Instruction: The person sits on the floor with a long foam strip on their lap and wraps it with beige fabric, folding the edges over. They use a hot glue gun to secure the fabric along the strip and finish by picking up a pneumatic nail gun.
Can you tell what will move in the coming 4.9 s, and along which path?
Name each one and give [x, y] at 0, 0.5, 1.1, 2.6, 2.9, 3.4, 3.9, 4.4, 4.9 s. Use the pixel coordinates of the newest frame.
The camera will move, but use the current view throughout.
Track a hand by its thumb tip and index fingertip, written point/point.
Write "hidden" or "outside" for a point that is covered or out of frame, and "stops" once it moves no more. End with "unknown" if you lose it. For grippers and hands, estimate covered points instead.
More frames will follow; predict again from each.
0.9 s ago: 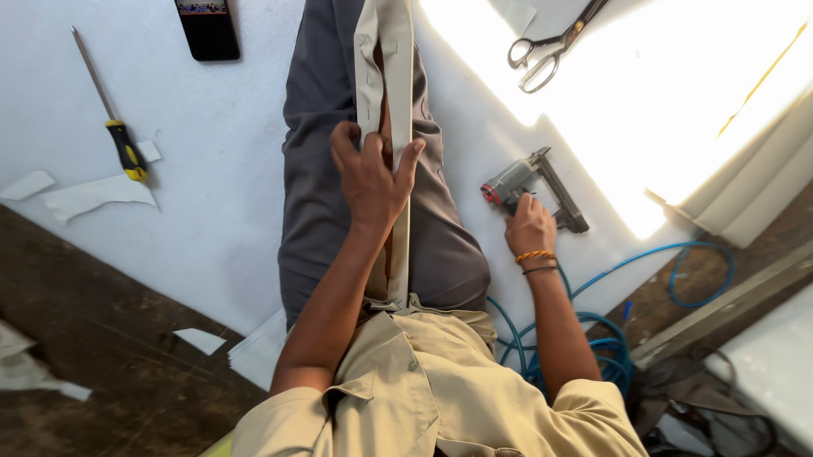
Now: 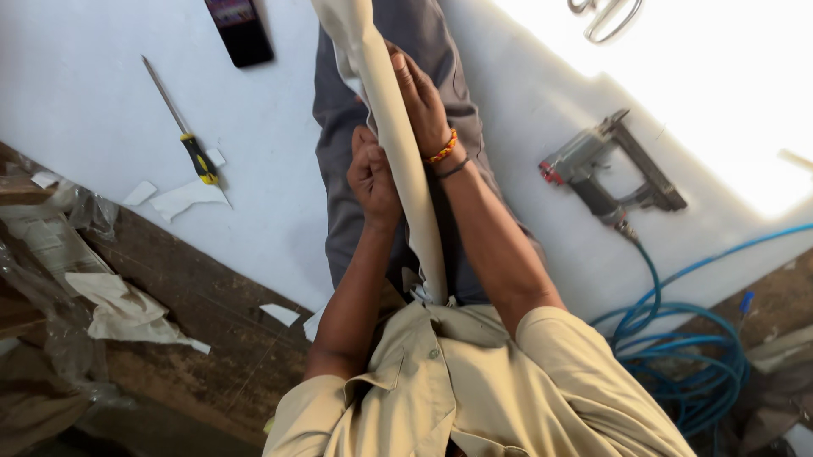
long strip wrapped in beige fabric: [387, 108] [396, 131] [406, 130] [420, 112] [423, 102] [422, 92] [419, 103] [413, 119] [364, 138]
gray and red pneumatic staple gun: [607, 169] [607, 169] [607, 169] [600, 165] [618, 151] [448, 122] [525, 100] [597, 167] [603, 170]
left hand: [374, 147]/[393, 161] [372, 138]/[395, 153] [385, 139]/[403, 156] [425, 117]/[416, 142] [426, 110]/[422, 131] [428, 109]/[422, 121] [422, 105]/[419, 124] [428, 146]/[413, 167] [383, 182]/[380, 185]
right hand: [391, 48]/[358, 28] [374, 194]/[389, 124] [401, 200]/[430, 134] [565, 200]/[597, 173] [602, 187]/[620, 164] [494, 153]/[481, 104] [536, 151]/[550, 92] [573, 191]/[593, 164] [389, 231]/[381, 129]

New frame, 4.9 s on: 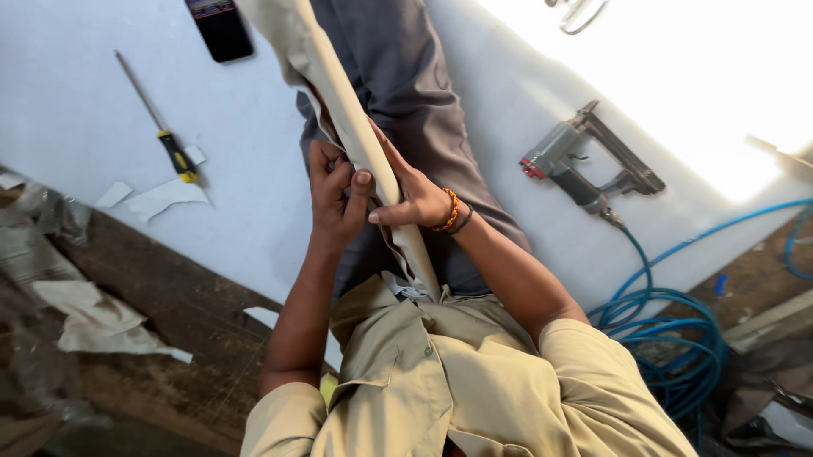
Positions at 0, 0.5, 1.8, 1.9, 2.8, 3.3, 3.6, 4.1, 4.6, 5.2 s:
long strip wrapped in beige fabric: [349, 127] [341, 131] [351, 140] [354, 134] [388, 112] [387, 111] [378, 123] [371, 136] stops
gray and red pneumatic staple gun: [587, 160] [587, 160] [587, 160] [582, 154] [409, 154] [409, 147] [592, 126] [643, 198] [548, 167] [586, 159]
left hand: [370, 171]/[367, 175] [361, 169]/[364, 171] [366, 156]/[357, 176] [372, 154]/[362, 174] [407, 129]/[400, 117] [404, 128]/[396, 116] [390, 148]/[383, 132] [506, 235]/[510, 211] [515, 206]/[534, 200] [528, 240]/[551, 221]
right hand: [376, 221]/[366, 119] [381, 206]/[368, 122] [555, 188]/[584, 164] [552, 197]/[583, 168] [481, 162]/[456, 126] [481, 157]/[470, 117] [593, 162]/[620, 136] [685, 205]/[646, 172] [603, 103]/[540, 114] [627, 97]/[572, 122]

